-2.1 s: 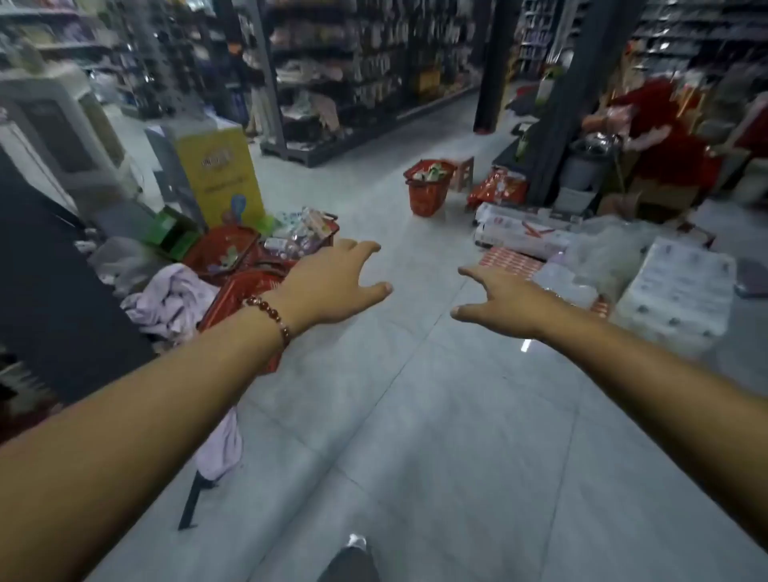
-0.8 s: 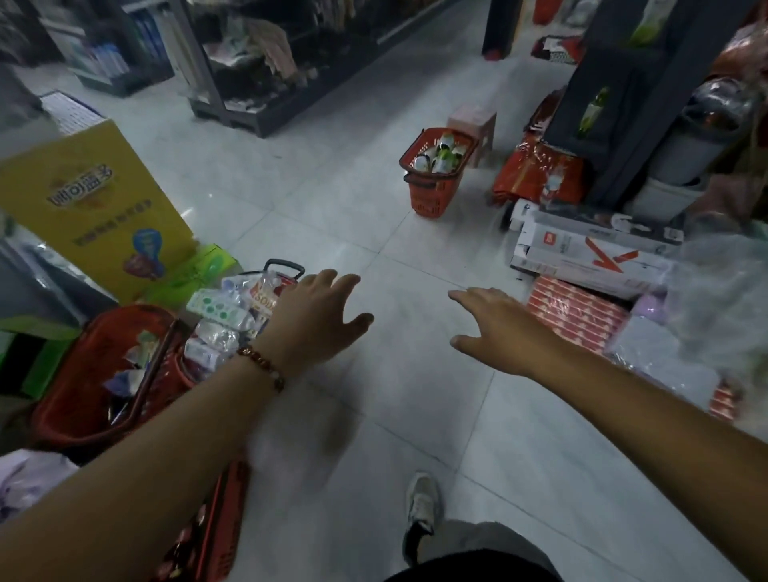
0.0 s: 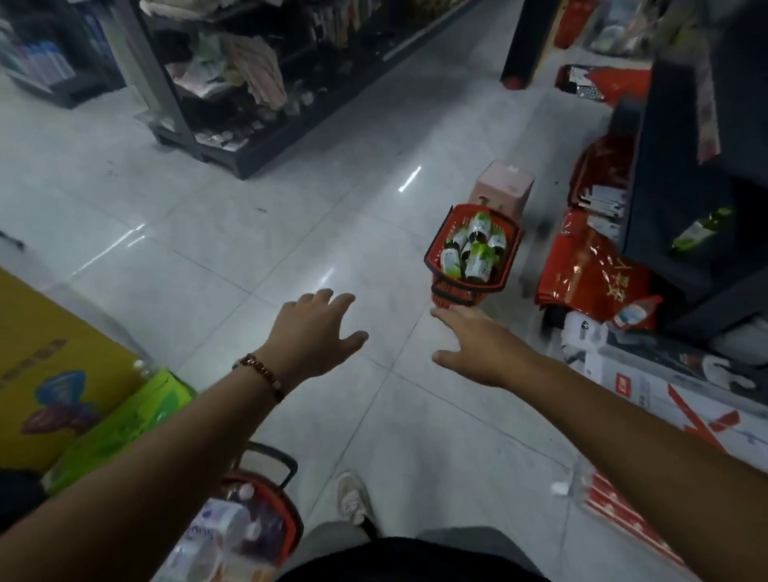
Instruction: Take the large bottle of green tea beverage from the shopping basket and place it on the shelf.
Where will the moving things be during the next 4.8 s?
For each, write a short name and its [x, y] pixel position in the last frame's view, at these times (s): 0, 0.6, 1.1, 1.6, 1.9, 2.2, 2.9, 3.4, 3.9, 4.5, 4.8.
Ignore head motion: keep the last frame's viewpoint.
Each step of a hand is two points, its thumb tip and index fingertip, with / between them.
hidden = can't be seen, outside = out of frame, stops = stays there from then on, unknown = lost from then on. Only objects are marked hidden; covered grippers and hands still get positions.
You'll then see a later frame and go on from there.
large green tea bottle: [480, 227] [480, 227] [480, 227] [480, 227] [480, 227] [480, 227] [480, 227] [480, 227] [479, 223] [511, 170] [566, 128]
left hand: [367, 332]/[351, 293] [397, 110]/[392, 94] [421, 40]/[419, 33] [457, 24]/[465, 22] [500, 27]/[516, 24] [552, 62]/[569, 66] [546, 151]/[549, 166] [491, 211]/[491, 222] [489, 212]/[489, 220] [517, 157]/[522, 165] [570, 121]/[579, 126]
right hand: [430, 351]/[431, 304] [430, 131]/[436, 113] [446, 66]/[453, 61] [470, 33]/[485, 30] [504, 46]/[525, 44] [548, 85]/[571, 87] [521, 156]/[519, 171] [486, 211]/[482, 221] [488, 214]/[474, 224] [514, 159]/[513, 164] [560, 113]/[564, 117]

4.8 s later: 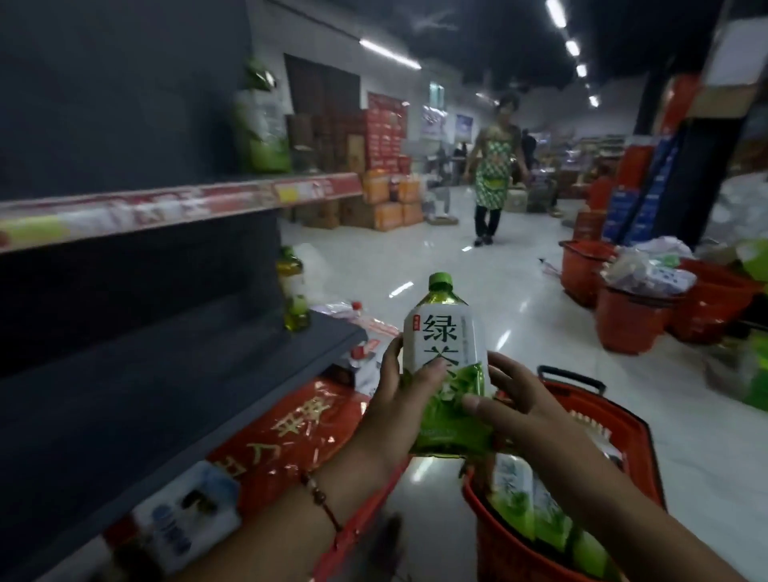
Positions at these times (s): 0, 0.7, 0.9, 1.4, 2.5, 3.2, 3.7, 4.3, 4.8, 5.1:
large green tea bottle: [445, 370] [176, 106] [178, 65] [208, 118] hidden hidden hidden hidden [210, 120] [210, 120]
large green tea bottle: [499, 475] [499, 475] [499, 475] [499, 475] [499, 475] [503, 479] [510, 480] [482, 389] [370, 232] [210, 79]
left hand: [442, 361]/[422, 332] [187, 84]/[149, 38] [196, 91]/[158, 28] [225, 138]/[183, 92] [482, 368]/[471, 334] [508, 481]/[500, 460] [497, 460]/[488, 446] [491, 372]/[467, 366] [393, 242]/[342, 200] [228, 105]/[185, 36]
right hand: [472, 405]/[477, 345] [183, 120]/[170, 77] [191, 104]/[179, 52] [222, 145]/[226, 127] [501, 391]/[501, 349] [490, 479]/[516, 491] [507, 465]/[509, 481] [494, 388]/[495, 391] [390, 243]/[372, 226] [235, 109]/[214, 84]

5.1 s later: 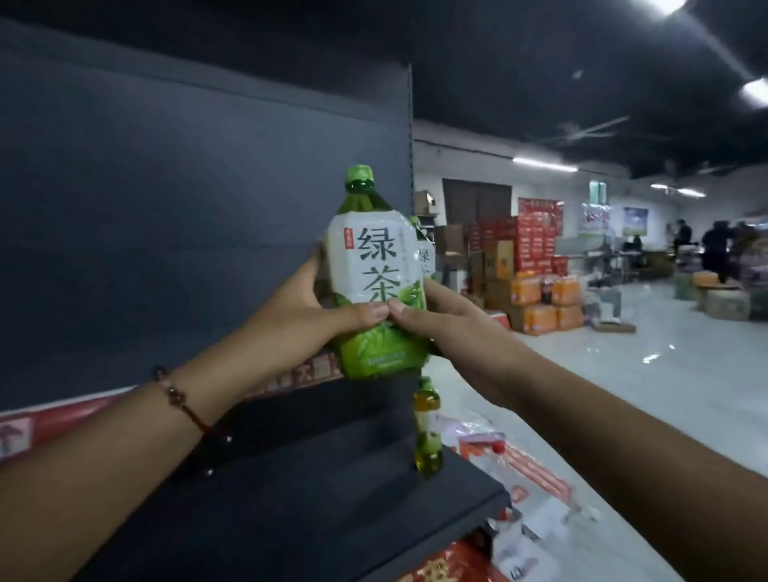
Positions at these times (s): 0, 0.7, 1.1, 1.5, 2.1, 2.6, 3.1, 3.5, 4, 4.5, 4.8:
large green tea bottle: [374, 278] [339, 271] stops
large green tea bottle: hidden hidden hidden hidden hidden outside outside outside [562, 500] [256, 264] [257, 275]
left hand: [385, 307]/[360, 246] [348, 290]/[324, 257] [346, 290]/[326, 266] [356, 293]/[332, 280] outside/[617, 541] outside outside outside [565, 528]/[521, 460] [274, 302]/[240, 257] [270, 306]/[255, 277]
right hand: [391, 307]/[377, 281] [343, 287]/[351, 278] [349, 293]/[357, 272] [378, 306]/[374, 270] outside outside outside outside [598, 578]/[553, 532] [277, 307]/[276, 271] [270, 308]/[270, 279]

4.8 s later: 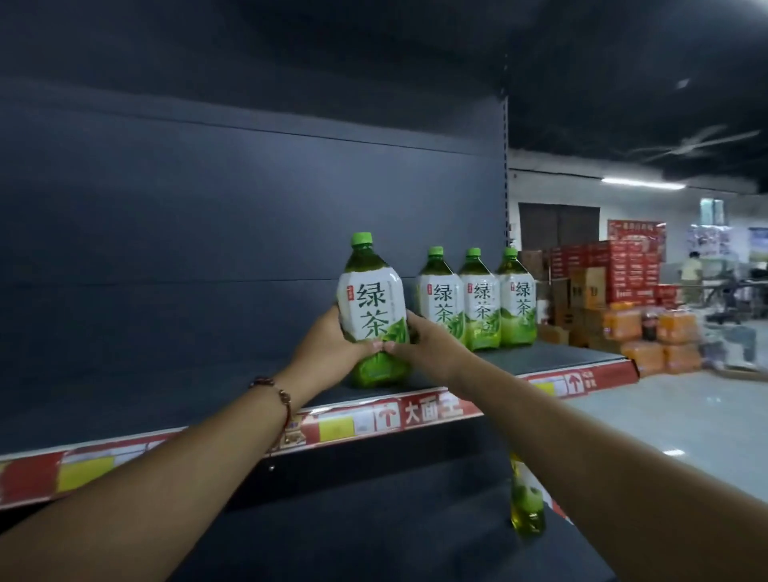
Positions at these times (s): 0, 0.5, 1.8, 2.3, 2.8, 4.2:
large green tea bottle: [373, 313] [392, 306] hidden hidden hidden hidden
left hand: [383, 343]/[369, 314] [400, 329]/[387, 315] outside outside outside outside
right hand: [383, 346]/[381, 315] [397, 342]/[407, 326] outside outside outside outside

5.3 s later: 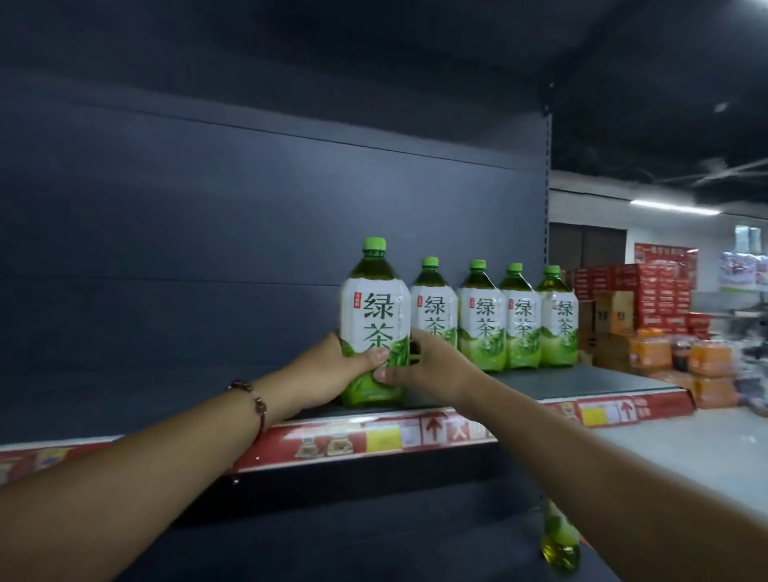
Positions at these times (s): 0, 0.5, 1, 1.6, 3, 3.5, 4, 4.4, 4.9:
large green tea bottle: hidden hidden hidden hidden hidden hidden outside outside [414, 373]
left hand: [389, 352]/[391, 337] [393, 342]/[378, 340] [389, 344]/[369, 349] outside/[626, 557] outside outside unknown
right hand: [376, 376]/[375, 341] [383, 358]/[400, 336] [407, 359]/[409, 335] outside unknown

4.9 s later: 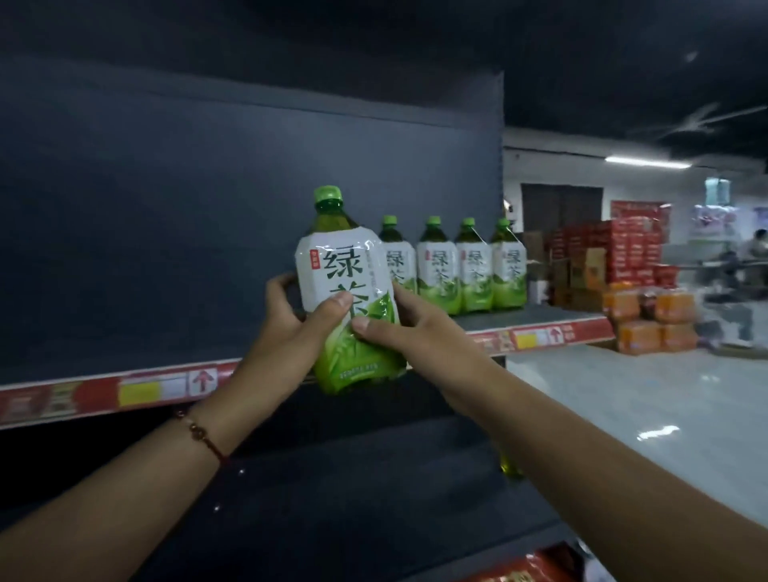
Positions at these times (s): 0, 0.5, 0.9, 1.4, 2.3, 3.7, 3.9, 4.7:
large green tea bottle: [348, 296] [287, 276] [292, 275] [290, 272] hidden hidden hidden hidden
left hand: [343, 290]/[307, 268] [283, 281]/[280, 260] [291, 283]/[287, 274] [295, 296]/[281, 285] outside/[685, 564] outside outside outside
right hand: [358, 326]/[355, 291] [285, 303]/[291, 279] [297, 303]/[314, 283] [291, 295]/[307, 291] outside outside outside outside

